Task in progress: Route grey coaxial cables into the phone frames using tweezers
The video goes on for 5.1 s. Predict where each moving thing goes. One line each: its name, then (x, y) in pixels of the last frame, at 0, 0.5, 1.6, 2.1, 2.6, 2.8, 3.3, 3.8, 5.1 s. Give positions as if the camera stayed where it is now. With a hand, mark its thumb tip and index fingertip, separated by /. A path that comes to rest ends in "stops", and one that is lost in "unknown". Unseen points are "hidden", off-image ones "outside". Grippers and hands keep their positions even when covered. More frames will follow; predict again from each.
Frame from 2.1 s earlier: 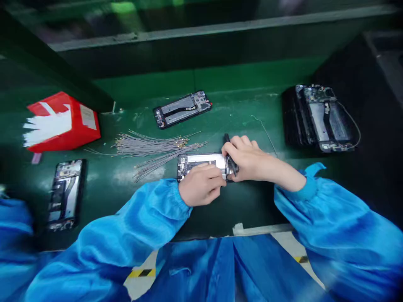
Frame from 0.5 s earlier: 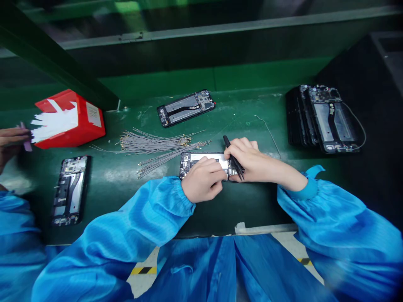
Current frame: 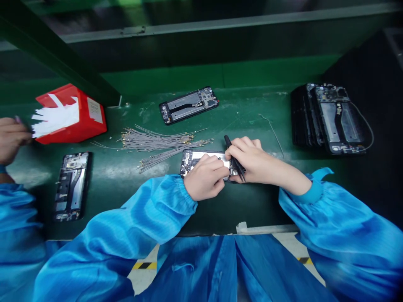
black tweezers: (235, 159) (233, 161) hidden hidden (251, 141) (254, 139) (237, 156) (335, 111) hidden
black phone frame: (208, 164) (208, 165) hidden hidden (236, 160) (240, 160) (233, 149) (337, 94) (332, 92)

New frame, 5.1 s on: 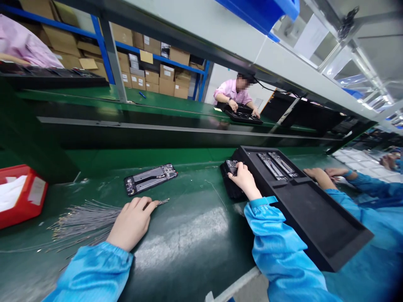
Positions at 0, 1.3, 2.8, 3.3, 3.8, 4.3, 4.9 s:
black tweezers: hidden (256, 192) (229, 149) (232, 151) (237, 167) (227, 181) (208, 207)
black phone frame: (234, 168) (236, 176) (218, 140) (220, 139) (225, 143) stops
stack of black phone frames: (232, 180) (234, 183) (217, 145) (219, 143) (223, 147) stops
black phone frame: (150, 179) (150, 179) (150, 179) (150, 179) (150, 179) (152, 177) (192, 206)
left hand: (145, 212)/(158, 204) (147, 211)/(159, 202) (143, 216)/(159, 205) (140, 212)/(155, 204) (144, 207)/(148, 203) (146, 203)/(148, 205) (167, 214)/(168, 216)
right hand: (230, 173)/(237, 166) (227, 195)/(243, 188) (217, 156)/(224, 150) (215, 160)/(222, 151) (235, 179)/(230, 175) (165, 186)/(158, 185) (201, 208)/(195, 203)

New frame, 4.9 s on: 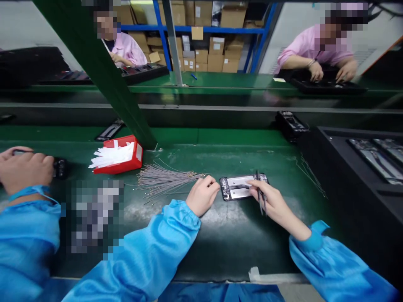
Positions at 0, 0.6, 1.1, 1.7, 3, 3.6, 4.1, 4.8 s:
black tweezers: (260, 193) (241, 183) (239, 189) (240, 191) (239, 191) (236, 200) (283, 189) (273, 208)
black phone frame: (244, 187) (247, 189) (245, 189) (245, 190) (244, 190) (245, 190) (242, 192) (223, 196)
left hand: (217, 188)/(217, 190) (218, 192)/(219, 193) (218, 197)/(216, 202) (217, 197)/(215, 202) (217, 197)/(214, 202) (218, 198)/(216, 201) (224, 210)/(220, 214) (233, 210)/(231, 213)
right hand: (251, 192)/(245, 185) (230, 187)/(226, 187) (229, 194)/(229, 194) (228, 194)/(226, 192) (228, 194)/(227, 193) (225, 199)/(223, 201) (272, 190)/(272, 193) (258, 210)/(255, 208)

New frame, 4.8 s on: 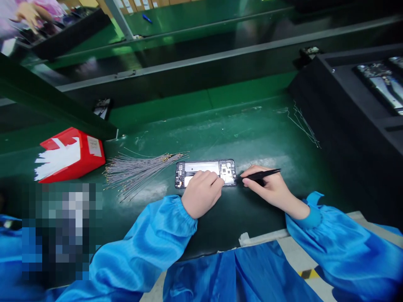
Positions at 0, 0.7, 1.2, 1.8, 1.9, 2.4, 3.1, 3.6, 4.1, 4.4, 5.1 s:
black tweezers: (260, 174) (258, 184) (256, 180) (237, 174) (238, 173) (233, 168) (230, 165) (230, 165) (228, 163) (225, 163) (222, 166)
left hand: (219, 185)/(217, 188) (219, 187)/(218, 189) (220, 184)/(219, 187) (219, 188)/(228, 186) (219, 190)/(230, 188) (217, 189)/(226, 187) (213, 186)/(222, 188) (212, 186)/(221, 188) (212, 186)/(217, 189) (212, 186)/(218, 190) (211, 183)/(215, 186)
right hand: (244, 180)/(242, 179) (243, 187)/(239, 185) (241, 181)/(234, 178) (236, 181)/(227, 173) (235, 181)/(228, 172) (235, 179)/(225, 169) (231, 180)/(224, 168) (230, 180)/(223, 167) (226, 181)/(222, 167) (222, 183)/(220, 166) (218, 182)/(218, 170)

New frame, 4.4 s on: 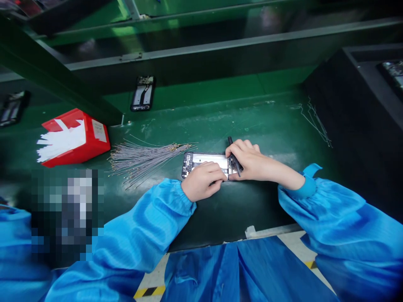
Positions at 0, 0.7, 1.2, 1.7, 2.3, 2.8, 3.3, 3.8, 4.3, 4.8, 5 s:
black tweezers: (234, 157) (231, 160) (229, 161) (228, 160) (246, 133) (236, 131) (244, 115) (216, 164) (215, 156) (224, 150) (225, 150)
black phone frame: (212, 166) (210, 169) (204, 166) (204, 167) (272, 39) stops
black phone frame: (143, 93) (143, 93) (143, 93) (143, 93) (143, 93) (163, 78) (233, 136) (252, 169) (254, 177) (251, 165) (245, 160)
bundle of grey coaxial cables: (144, 158) (144, 158) (144, 158) (144, 158) (144, 158) (144, 158) (144, 158) (146, 155) (130, 159) (143, 157) (143, 157)
left hand: (220, 179)/(226, 183) (219, 175)/(223, 179) (219, 175)/(222, 180) (219, 179)/(223, 183) (201, 148)/(203, 141) (180, 105)/(177, 100) (224, 175)/(227, 158) (153, 157)/(168, 150) (191, 139)/(193, 139) (202, 162)/(203, 164) (201, 162)/(203, 164)
right hand: (229, 176)/(228, 159) (227, 175)/(226, 164) (227, 173)/(224, 163) (230, 172)/(225, 162) (241, 133)/(241, 128) (233, 133)/(231, 127) (235, 119)/(234, 112) (210, 183)/(207, 159) (205, 173)/(208, 150) (218, 154)/(212, 154) (219, 154)/(214, 156)

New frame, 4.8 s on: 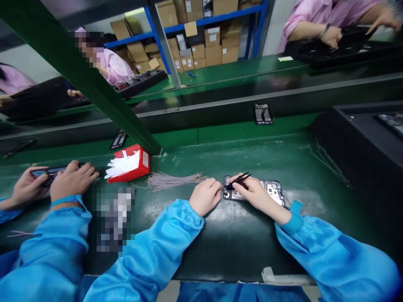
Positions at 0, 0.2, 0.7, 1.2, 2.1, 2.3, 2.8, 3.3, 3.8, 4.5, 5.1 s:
black tweezers: (238, 180) (239, 181) (243, 180) (241, 180) (238, 190) (235, 192) (290, 179) (287, 204) (284, 202) (281, 210) (264, 192)
black phone frame: (254, 191) (252, 190) (250, 187) (251, 187) (250, 188) (252, 189) (253, 193) (237, 191) (237, 190) stops
left hand: (218, 190)/(219, 192) (218, 190)/(219, 192) (219, 190)/(219, 193) (219, 189)/(219, 192) (219, 190)/(220, 192) (219, 190)/(220, 193) (221, 198)/(225, 202) (237, 213)/(235, 214) (240, 206)/(238, 207) (241, 206)/(239, 208) (239, 198)/(244, 197)
right hand: (233, 184)/(228, 183) (234, 184)/(230, 186) (232, 185)/(233, 184) (230, 184)/(231, 186) (228, 190)/(228, 192) (227, 191)/(227, 193) (280, 178)/(284, 186) (274, 205)/(268, 203) (272, 205)/(266, 204) (269, 210)/(265, 210) (260, 202)/(252, 191)

